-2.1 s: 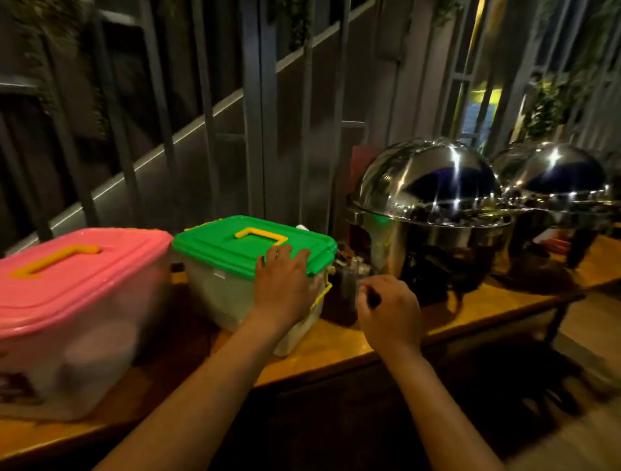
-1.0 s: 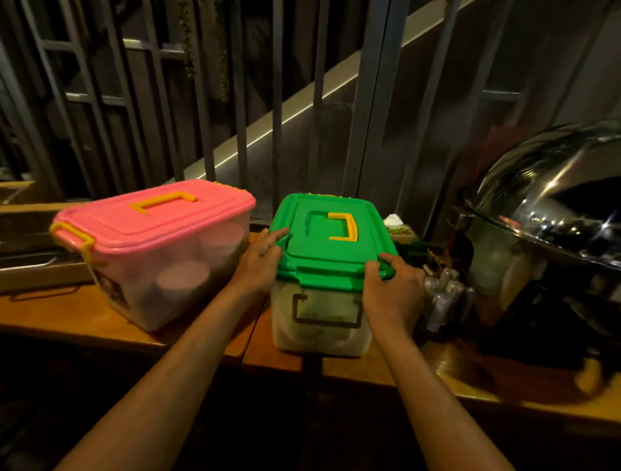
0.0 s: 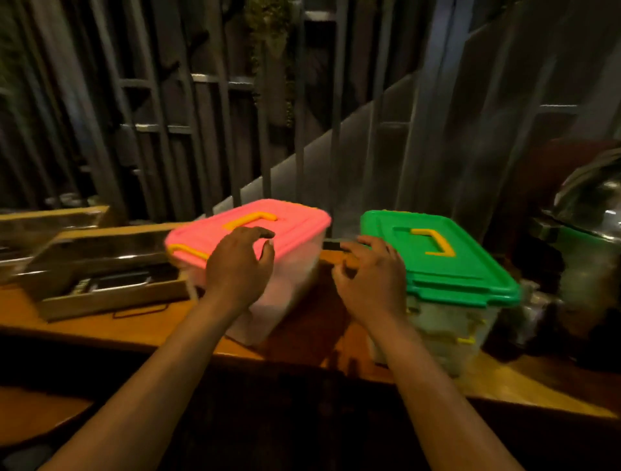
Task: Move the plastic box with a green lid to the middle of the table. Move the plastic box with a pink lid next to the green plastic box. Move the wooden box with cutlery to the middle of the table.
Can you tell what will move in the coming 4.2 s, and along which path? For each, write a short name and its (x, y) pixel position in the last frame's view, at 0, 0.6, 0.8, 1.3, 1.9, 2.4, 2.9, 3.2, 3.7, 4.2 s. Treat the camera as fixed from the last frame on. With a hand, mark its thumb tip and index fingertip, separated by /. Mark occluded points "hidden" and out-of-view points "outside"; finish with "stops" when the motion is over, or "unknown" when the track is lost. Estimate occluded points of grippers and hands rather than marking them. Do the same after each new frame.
plastic box with pink lid: (257, 264) (261, 263) (257, 265) (294, 271) (314, 272) (313, 272) (328, 273) stops
wooden box with chopsticks: (109, 274) (109, 274) (109, 274) (109, 274) (109, 274) (109, 274) (109, 274) (109, 274) (139, 266) (134, 272)
left hand: (261, 243)/(264, 234) (187, 230)/(181, 228) (197, 232)/(194, 227) (243, 249)/(227, 239) (265, 247)/(247, 235) (246, 252)/(238, 240) (60, 281)/(58, 254) (11, 272)/(12, 251) (17, 267)/(32, 261) (39, 241)/(48, 243)
right hand: (331, 266)/(333, 252) (210, 271)/(225, 242) (222, 273)/(231, 248) (300, 285)/(309, 261) (330, 289)/(335, 266) (295, 275)/(301, 249) (105, 267)/(117, 252) (62, 272)/(77, 254) (64, 260)/(78, 254) (26, 276)/(67, 251)

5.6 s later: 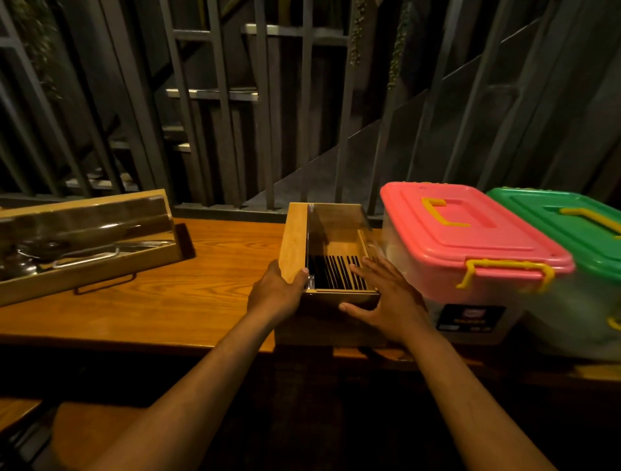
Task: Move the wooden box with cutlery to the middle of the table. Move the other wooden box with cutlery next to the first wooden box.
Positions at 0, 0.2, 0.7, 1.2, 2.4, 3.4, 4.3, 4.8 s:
wooden box with chopsticks: (330, 272) (329, 272) (345, 263) stops
wooden box with metal spoons: (85, 245) (85, 245) (85, 245) (85, 245) (77, 249) (150, 260) (219, 266) (214, 265)
left hand: (304, 265)/(283, 259) (304, 265)/(284, 259) (220, 272)/(214, 248) outside outside (63, 254)/(79, 259) (158, 259)/(164, 262) (138, 260)/(143, 259)
right hand: (342, 304)/(351, 261) (342, 305)/(352, 261) (268, 284)/(282, 250) outside/(10, 260) outside (97, 290)/(121, 259) (193, 292)/(214, 261) (174, 272)/(199, 251)

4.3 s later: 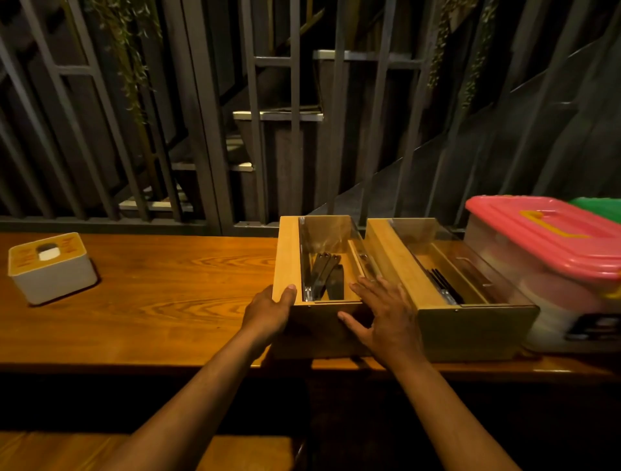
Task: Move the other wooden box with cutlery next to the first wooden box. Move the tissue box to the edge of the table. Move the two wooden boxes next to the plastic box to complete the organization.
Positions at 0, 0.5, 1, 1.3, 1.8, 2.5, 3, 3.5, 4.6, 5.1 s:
wooden box with metal spoons: (320, 285) (319, 283) (341, 285) (341, 285) (341, 285) (341, 285) (341, 285) (341, 285) (341, 285) (326, 279)
white tissue box with orange top: (52, 268) (52, 268) (52, 268) (52, 268) (42, 264) (148, 277) (222, 280) (240, 247) (253, 232) (253, 232)
left hand: (292, 280)/(284, 283) (278, 283)/(268, 281) (111, 300)/(104, 280) (16, 295)/(11, 275) (7, 260)/(3, 252) (128, 282)/(123, 264) (206, 298)/(213, 274) (226, 269)/(231, 240) (243, 239)/(247, 218) (321, 308)/(308, 273)
right hand: (342, 313)/(351, 280) (327, 294)/(338, 272) (168, 292)/(176, 266) (71, 288)/(85, 266) (54, 275)/(59, 242) (148, 293)/(161, 268) (223, 293)/(234, 284) (248, 255)/(250, 252) (262, 240)/(266, 216) (324, 289)/(330, 263)

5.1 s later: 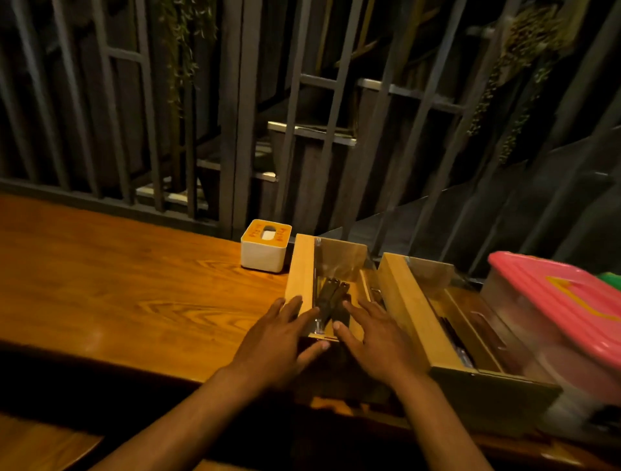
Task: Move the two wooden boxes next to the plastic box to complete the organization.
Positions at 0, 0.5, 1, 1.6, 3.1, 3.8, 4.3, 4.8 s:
plastic box with pink lid: (563, 335) (563, 335) (563, 335) (563, 335) (563, 335) (563, 335) (563, 335) (516, 326)
wooden box with chopsticks: (461, 340) (461, 340) (461, 340) (461, 340) (430, 304) (430, 298) (438, 305) (438, 305)
wooden box with metal spoons: (333, 309) (326, 295) (327, 281) (326, 277) (314, 276) stops
left hand: (330, 345)/(320, 303) (316, 326)/(311, 285) (313, 297)/(310, 263) (310, 297)/(309, 264) (434, 326)/(431, 298) (427, 314)/(424, 288) (505, 318)/(495, 296) outside
right hand: (335, 324)/(344, 296) (333, 335)/(343, 283) (328, 309)/(339, 264) (333, 309)/(344, 259) (453, 345)/(458, 301) (445, 334)/(446, 293) (518, 326)/(507, 295) outside

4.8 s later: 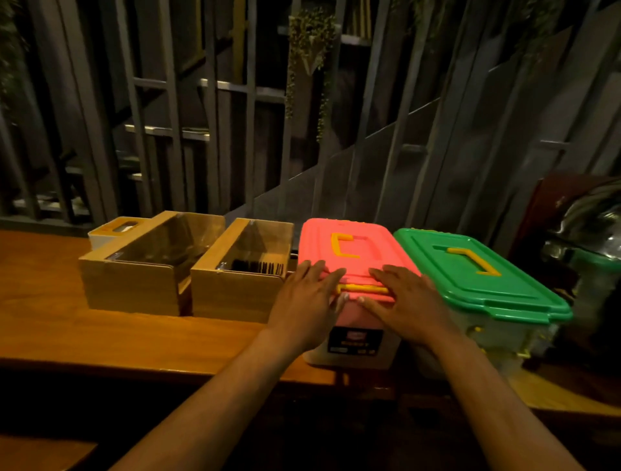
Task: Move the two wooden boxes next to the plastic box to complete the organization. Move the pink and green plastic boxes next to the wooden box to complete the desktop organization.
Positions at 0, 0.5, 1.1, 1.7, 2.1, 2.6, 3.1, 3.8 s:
plastic box with green lid: (480, 293) (480, 293) (480, 293) (480, 293) (454, 301) (441, 298) (423, 276) (419, 270)
plastic box with pink lid: (351, 286) (346, 275) (343, 263) stops
left hand: (347, 293)/(342, 265) (355, 279)/(343, 256) (345, 261)/(335, 242) (362, 268)/(358, 255) (498, 309)/(473, 288) (501, 309)/(472, 285) (470, 279)/(447, 262) (455, 272)/(437, 256)
right hand: (363, 303)/(369, 269) (373, 291)/(366, 250) (364, 274)/(359, 238) (392, 256)/(390, 239) (513, 304)/(507, 288) (522, 315)/(508, 282) (488, 283)/(476, 257) (476, 274)/(466, 252)

